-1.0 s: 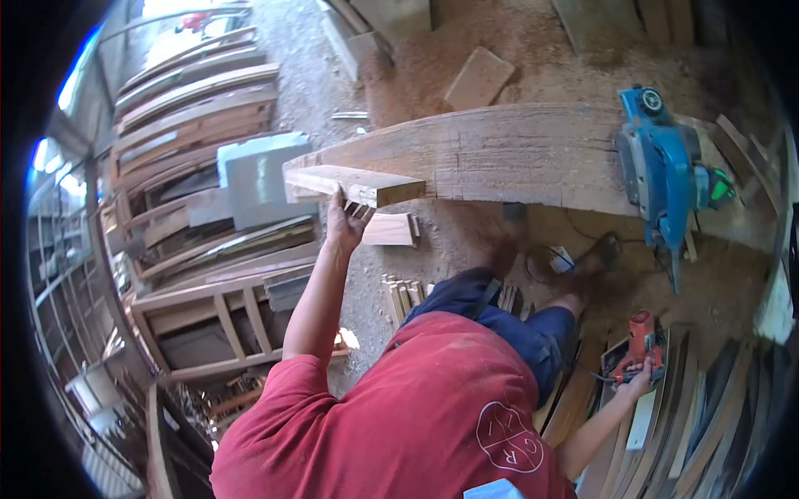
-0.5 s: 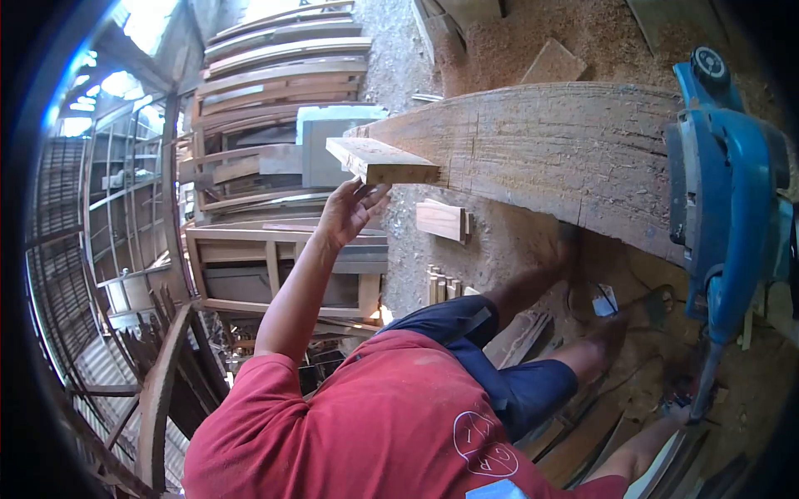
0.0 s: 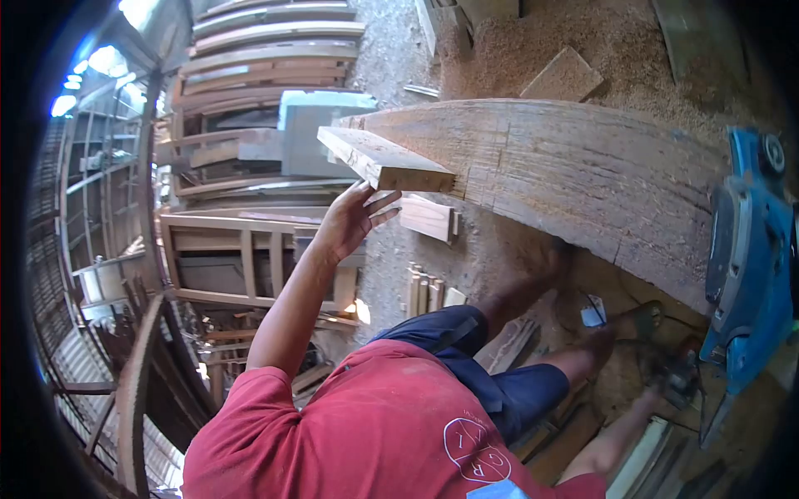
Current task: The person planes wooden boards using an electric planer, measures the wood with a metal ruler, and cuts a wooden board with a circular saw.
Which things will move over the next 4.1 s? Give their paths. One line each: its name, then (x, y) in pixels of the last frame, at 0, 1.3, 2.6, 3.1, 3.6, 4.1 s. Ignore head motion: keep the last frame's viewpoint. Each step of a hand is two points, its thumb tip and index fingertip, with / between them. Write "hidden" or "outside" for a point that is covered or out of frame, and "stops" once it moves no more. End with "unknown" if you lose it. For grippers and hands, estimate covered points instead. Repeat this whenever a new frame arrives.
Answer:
curved wooden board: (382, 160) (296, 172) (272, 167) (254, 153) (234, 134) (264, 122)
red power saw: (675, 374) (276, 298) hidden hidden hidden hidden
left hand: (366, 184)/(385, 177) (356, 239)/(370, 225) (360, 294)/(365, 294) (342, 268)/(353, 273) (244, 153)/(233, 155) (259, 127)/(260, 131)
right hand: (660, 375)/(664, 375) (275, 187)/(288, 169) (225, 154)/(223, 143) (232, 158)/(230, 147) (219, 124)/(213, 107) (278, 91)/(280, 80)

